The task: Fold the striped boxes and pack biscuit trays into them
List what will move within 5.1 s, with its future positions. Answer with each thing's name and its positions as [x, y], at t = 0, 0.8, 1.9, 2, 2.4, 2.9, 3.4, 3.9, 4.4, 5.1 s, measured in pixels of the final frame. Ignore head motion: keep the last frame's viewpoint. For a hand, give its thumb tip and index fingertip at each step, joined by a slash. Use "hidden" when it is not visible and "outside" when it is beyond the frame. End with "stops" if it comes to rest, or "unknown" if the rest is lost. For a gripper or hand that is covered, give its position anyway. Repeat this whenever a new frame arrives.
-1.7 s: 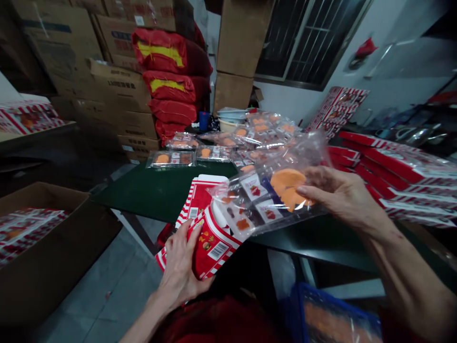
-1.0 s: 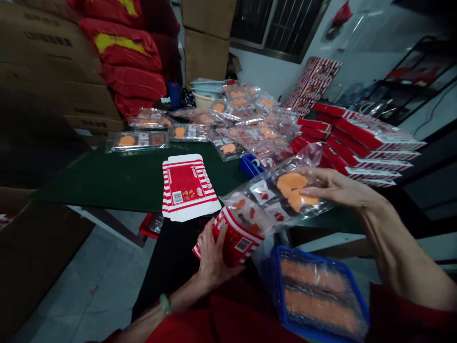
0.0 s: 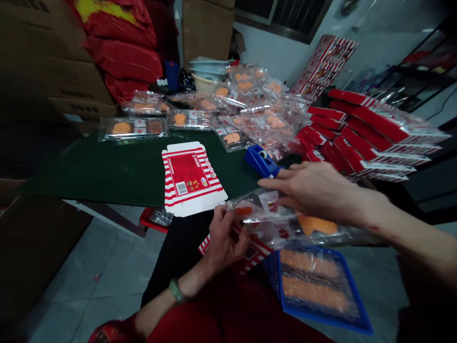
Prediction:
red striped box: [246, 253] [240, 250] [208, 237] [207, 236] [218, 245] [206, 255] [196, 260] [200, 256] [206, 251] [212, 249]
clear wrapped biscuit tray: [289, 221] [289, 196] hidden hidden [222, 225] [207, 231] [195, 240] [199, 231] [204, 230] hidden
left hand: [244, 228]/[242, 226] [234, 221]/[229, 208] [198, 240]/[178, 227] [197, 240]/[178, 227] [199, 227]/[201, 223] [175, 231]/[178, 230] [172, 236]/[173, 248] [173, 230]/[168, 230] [181, 228]/[178, 227] [199, 233]/[203, 229]
right hand: [276, 199]/[260, 186] [230, 208]/[219, 205] [205, 253]/[197, 234] [203, 249]/[195, 233] [241, 234]/[235, 221] [229, 240]/[226, 217] [214, 240]/[221, 248] [229, 235]/[232, 219] [231, 224]/[230, 215] [236, 231]/[228, 228]

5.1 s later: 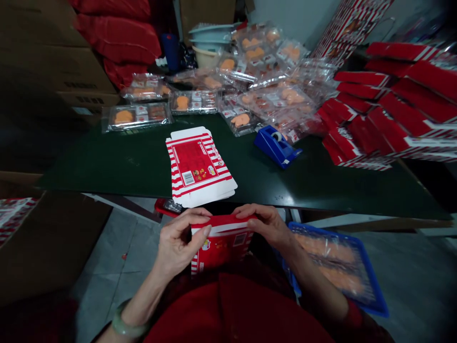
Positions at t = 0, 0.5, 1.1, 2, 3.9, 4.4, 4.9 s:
red striped box: [221, 243] [220, 247] [219, 247] [221, 244] [218, 226] [220, 224] [221, 221]
left hand: [207, 227]/[211, 222] [208, 225]/[217, 227] [206, 227]/[215, 230] [211, 232]/[216, 230] [204, 212]/[207, 210] unknown
right hand: [247, 224]/[238, 221] [240, 225]/[231, 224] [241, 221]/[228, 223] [244, 230]/[231, 221] [297, 142]/[293, 144] [280, 171]/[280, 179] [234, 219]/[239, 229]

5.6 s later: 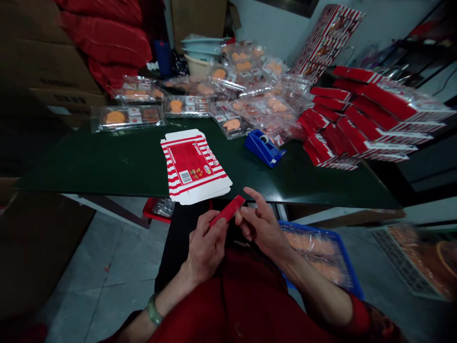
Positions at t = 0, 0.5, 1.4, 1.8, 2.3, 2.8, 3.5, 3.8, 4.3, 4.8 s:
red striped box: [227, 213] [229, 216] [338, 277] [344, 221] [380, 189] [351, 181] stops
red striped box: [192, 165] [192, 165] [192, 165] [192, 165] [192, 165] [192, 165] [192, 161] [193, 187] [210, 215] [216, 217]
left hand: [223, 225]/[227, 221] [224, 229]/[227, 226] outside [283, 237]/[292, 241] unknown
right hand: [242, 208]/[244, 191] [230, 208]/[236, 197] [341, 262]/[316, 241] [351, 241]/[338, 230] [379, 196]/[372, 195] unknown

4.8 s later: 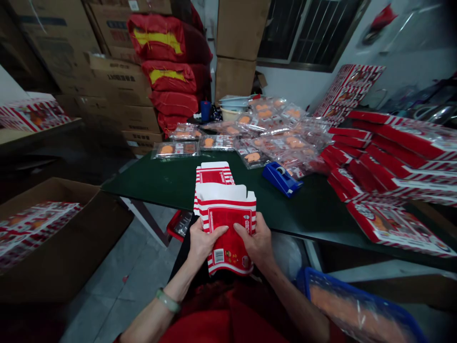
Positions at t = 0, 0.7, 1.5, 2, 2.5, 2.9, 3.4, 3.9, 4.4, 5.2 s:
red striped box: [228, 231] [226, 245] [230, 241] [232, 239] [233, 242] [229, 241] [224, 241] [225, 244] [227, 237] [229, 240]
left hand: [226, 227]/[217, 220] [209, 220]/[197, 206] [211, 215]/[211, 211] [219, 226]/[222, 225] [230, 220]/[233, 227] [224, 219]/[225, 230] [217, 221]/[216, 235] [213, 228]/[220, 223] [215, 225]/[216, 220] [217, 229]/[216, 225]
right hand: [236, 223]/[242, 219] [241, 232]/[238, 232] [257, 218]/[255, 220] [258, 228]/[252, 225] [255, 220]/[248, 225] [254, 221]/[243, 221] [247, 219]/[238, 225] [247, 230]/[240, 220] [297, 179]/[296, 181] [298, 184]/[299, 185]

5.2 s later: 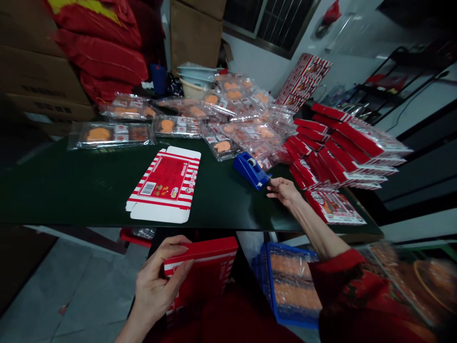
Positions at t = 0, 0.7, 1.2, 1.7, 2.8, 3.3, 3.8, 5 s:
red striped box: [204, 272] [227, 245] [237, 255] [224, 253] [147, 280] [151, 263] [153, 253] [203, 254]
clear wrapped biscuit tray: [221, 143] [221, 143] [221, 143] [221, 143] [221, 143] [215, 137] [214, 131] [252, 228]
left hand: [186, 257]/[185, 253] [218, 258]/[226, 259] [230, 267]/[237, 264] [211, 281]/[215, 284] unknown
right hand: [269, 179]/[270, 181] [258, 241]/[254, 216] [248, 239]/[254, 230] [233, 246]/[242, 225] [164, 285]/[151, 235] [210, 154]/[214, 148] [219, 137]/[223, 133] [258, 231]/[260, 236]

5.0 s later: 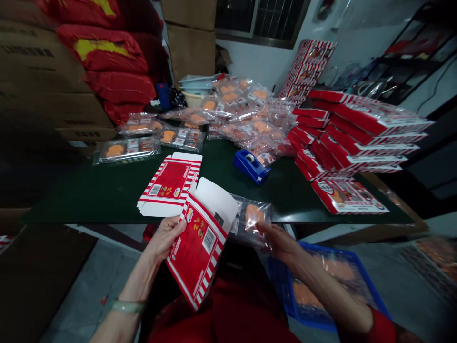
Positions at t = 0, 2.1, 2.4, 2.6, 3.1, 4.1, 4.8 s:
red striped box: [201, 243] [195, 272] [194, 273] [193, 271] [191, 272] [194, 270] [194, 268]
clear wrapped biscuit tray: [248, 219] [250, 222] [248, 219] [236, 220] [243, 217] [254, 212] [238, 214]
left hand: [187, 222]/[193, 224] [196, 241]/[204, 225] [187, 240]/[188, 234] [184, 239]/[180, 222] [182, 241]/[182, 225] [191, 237]/[192, 252] [194, 242]/[194, 240]
right hand: [255, 222]/[258, 228] [273, 216]/[281, 214] [270, 209]/[283, 208] [259, 209]/[243, 209] [266, 206]/[266, 209] [219, 228]/[205, 233] [192, 227]/[187, 229]

